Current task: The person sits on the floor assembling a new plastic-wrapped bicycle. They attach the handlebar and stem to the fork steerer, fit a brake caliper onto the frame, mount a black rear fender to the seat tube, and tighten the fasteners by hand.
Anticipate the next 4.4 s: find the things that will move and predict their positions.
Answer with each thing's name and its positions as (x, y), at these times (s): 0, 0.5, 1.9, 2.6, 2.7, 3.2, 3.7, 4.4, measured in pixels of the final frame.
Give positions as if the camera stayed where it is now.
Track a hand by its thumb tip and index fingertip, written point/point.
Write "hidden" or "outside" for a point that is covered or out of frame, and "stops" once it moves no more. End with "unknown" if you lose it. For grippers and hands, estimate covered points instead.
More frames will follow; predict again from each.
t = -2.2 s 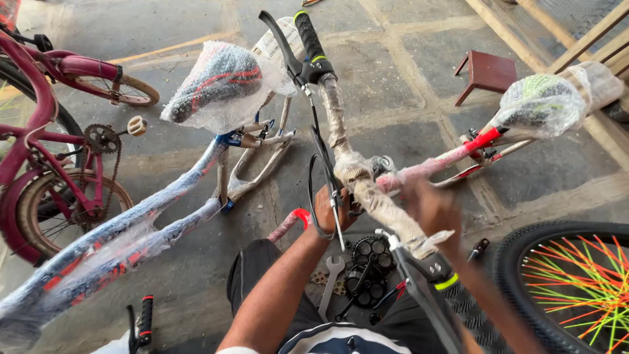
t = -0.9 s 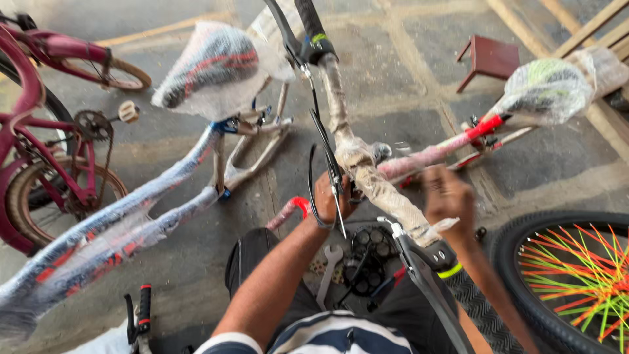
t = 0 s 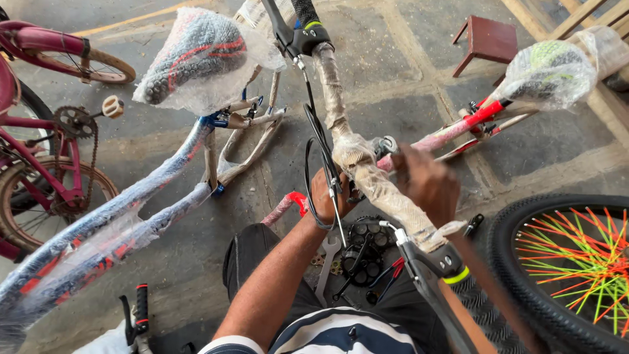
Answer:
red plastic-wrapped bicycle frame: (437, 141) (456, 129) (448, 133) (458, 155) (460, 156) (441, 155) (428, 157) (429, 149)
wrapped handlebar with black and green grips: (354, 157) (355, 151) (361, 153) (358, 151) (359, 150) (352, 141) (347, 141) (340, 138)
small metal hex wrench: (391, 146) (391, 139) (396, 142) (483, 214) (482, 210) (466, 199) (452, 204) (445, 209)
left hand: (354, 192)/(350, 176) (355, 184)/(351, 170) (359, 185)/(355, 172) (413, 274)/(450, 251) (449, 271)/(491, 238) (426, 256)/(460, 232) (328, 229)/(352, 160) (298, 16)/(309, 27)
right hand: (395, 156)/(403, 140) (396, 134)/(396, 135) (392, 147)/(405, 142) (478, 228)/(438, 208) (482, 227)/(443, 200) (452, 216)/(429, 184) (438, 214)/(414, 186) (422, 230)/(405, 191)

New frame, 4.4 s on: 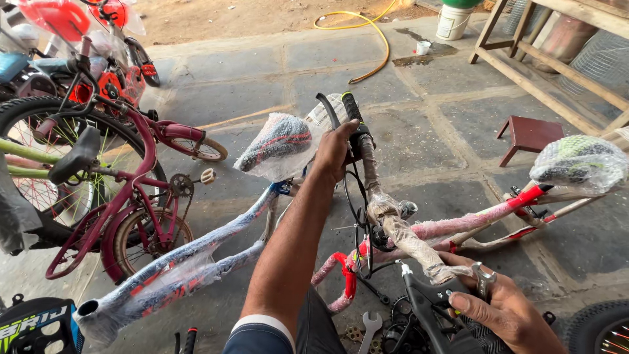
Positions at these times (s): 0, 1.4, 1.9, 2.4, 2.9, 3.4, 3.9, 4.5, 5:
red plastic-wrapped bicycle frame: (462, 223) (486, 207) (479, 205) (479, 205) (490, 214) (455, 232) (451, 228) (493, 282) (542, 270)
wrapped handlebar with black and green grips: (383, 209) (386, 212) (387, 211) (387, 212) (389, 213) (396, 228) (373, 205) (417, 259) (474, 269)
small metal hex wrench: (483, 279) (418, 207) (429, 206) (417, 208) (416, 206) hidden hidden hidden hidden
left hand: (354, 123)/(362, 130) (461, 335)/(489, 316) (454, 327)/(470, 294) (464, 326)/(475, 291) (457, 320)/(471, 288) (411, 258)/(413, 201) (374, 156)/(364, 153) (412, 184)/(408, 146) (530, 176)/(530, 173)
right hand: (458, 296)/(444, 261) (421, 208)/(422, 200) (431, 203)/(433, 209) (418, 214)/(413, 200) (417, 207)/(424, 206) (385, 331)/(398, 338) (458, 241)/(447, 260) (492, 247)/(468, 246) (543, 215)/(518, 214)

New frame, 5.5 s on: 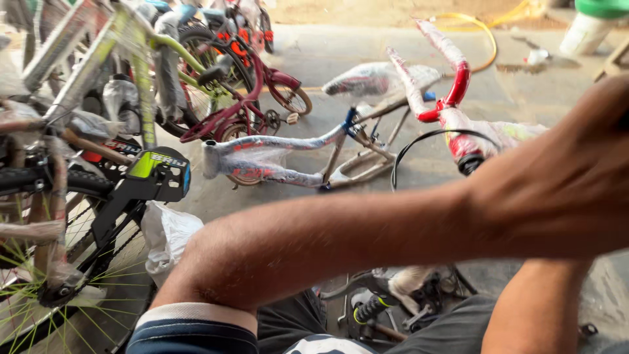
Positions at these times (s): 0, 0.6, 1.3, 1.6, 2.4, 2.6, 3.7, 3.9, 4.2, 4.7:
red plastic-wrapped bicycle frame: (482, 143) (494, 124) (537, 158) (515, 182) (409, 188) stops
wrapped handlebar with black and green grips: (413, 280) (346, 189) (359, 202) (374, 235) (359, 256) stops
black brake cable: (389, 135) (389, 135) (389, 135) (389, 135) (389, 135) (341, 268) (342, 279) (345, 282) (345, 278) (344, 275)
left hand: (612, 164)/outside (299, 270)/(314, 254) (477, 72)/(452, 62) (450, 133)/(428, 127) (360, 209)/(355, 194) (350, 295)/(349, 281) (336, 273)/(339, 265) (343, 277)/(347, 269) (346, 286)/(351, 271) (337, 274)/(345, 263)
right hand: (610, 158)/(585, 153) (554, 133)/(531, 122) (517, 160)/(494, 159) (504, 183)/(492, 178) (442, 245)/(446, 244) (366, 292)/(375, 289) outside/(366, 337) (355, 347)/(364, 331) (348, 306)/(357, 297) (354, 290)/(366, 289)

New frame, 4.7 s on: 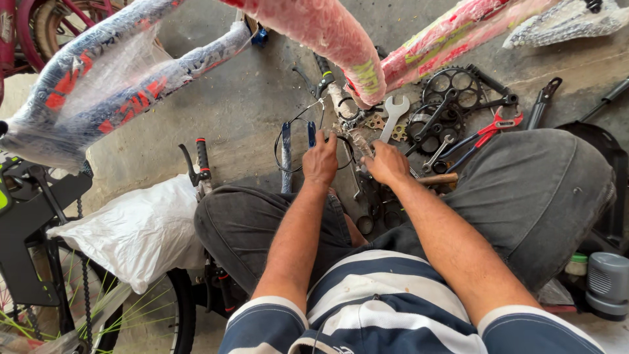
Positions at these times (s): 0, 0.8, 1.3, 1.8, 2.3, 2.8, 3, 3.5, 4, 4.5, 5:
black brake cable: (341, 152) (347, 164) (343, 173) (340, 169) (346, 182) (350, 168) (366, 186) (386, 184) (387, 191) (368, 122) (368, 122)
left hand: (330, 148)/(334, 129) (352, 151)/(355, 146) (335, 153)/(328, 147) (326, 146)/(320, 146) (331, 138)/(332, 131) (328, 129)/(339, 113) (339, 123)/(340, 113) (342, 122)/(341, 121) (346, 130)/(343, 124) (346, 139)/(328, 117) (211, 219)/(200, 216)
right hand: (358, 158)/(371, 147) (356, 140)/(353, 127) (356, 160)/(355, 149) (360, 158)/(364, 143) (360, 167)/(353, 152) (365, 207)/(366, 202) (397, 220)/(394, 209) (436, 231)/(434, 234) (433, 239)/(436, 243) (568, 207)/(574, 188) (442, 162)/(425, 153)

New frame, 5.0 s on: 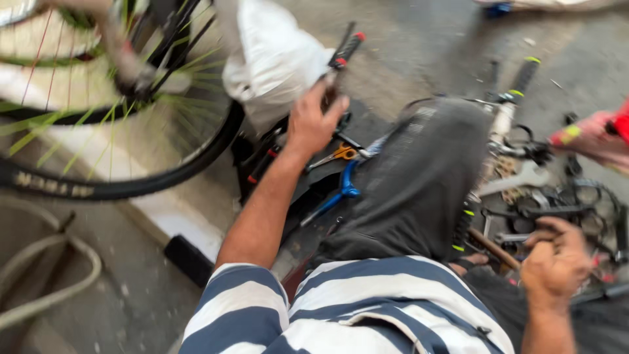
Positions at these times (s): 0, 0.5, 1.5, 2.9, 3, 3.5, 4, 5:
black brake caliper: hidden hidden hidden (281, 183) (273, 191) (269, 178) (263, 169) (446, 155)
left hand: (348, 103)/(337, 92) (336, 160)/(327, 145) (292, 146)/(288, 142) (270, 183)/(267, 177) (262, 179)/(260, 177) (266, 181)/(256, 176) (258, 178)/(249, 168) (449, 156)/(446, 153)
right hand: (552, 249)/(545, 229) (545, 252)/(540, 224) (498, 252)/(504, 241) (463, 251)/(468, 229) (462, 253)/(468, 229) (459, 261)/(473, 246) (504, 263)/(523, 251) (504, 232)/(501, 199)

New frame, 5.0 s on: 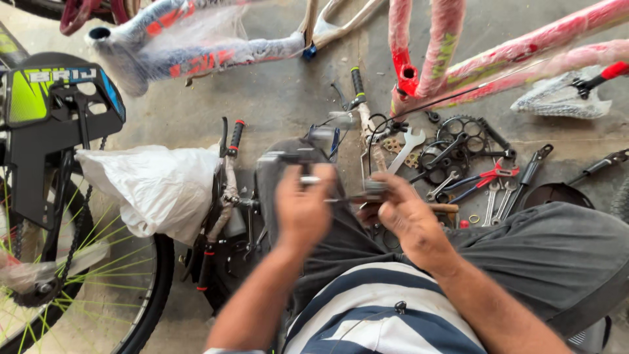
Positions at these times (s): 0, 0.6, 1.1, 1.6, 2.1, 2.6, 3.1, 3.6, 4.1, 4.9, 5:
black brake caliper: (319, 177) (384, 197) (367, 181) (364, 182) (364, 185) (365, 186) (366, 180) (346, 155) (316, 123) (326, 131) (330, 133)
small silver spanner: hidden hidden hidden hidden hidden hidden hidden hidden (375, 162) (369, 162) (362, 162)
left hand: (323, 176)/(320, 175) (354, 176)/(385, 142) (349, 148)/(382, 142) (375, 157)/(359, 135) (377, 159)/(356, 141) (375, 158)/(354, 143) (373, 157)/(353, 141) (350, 134)/(336, 124) (302, 113)/(293, 93) (318, 114)/(300, 99) (322, 115)/(303, 100)
right hand: (390, 203)/(377, 180) (424, 173)/(418, 161) (387, 171)/(396, 161) (376, 177)/(375, 175) (379, 188)/(374, 176) (379, 191)/(374, 178) (383, 179)/(379, 170) (458, 109)/(447, 112) (393, 181)/(386, 166) (378, 176)/(372, 159) (369, 173)/(366, 154)

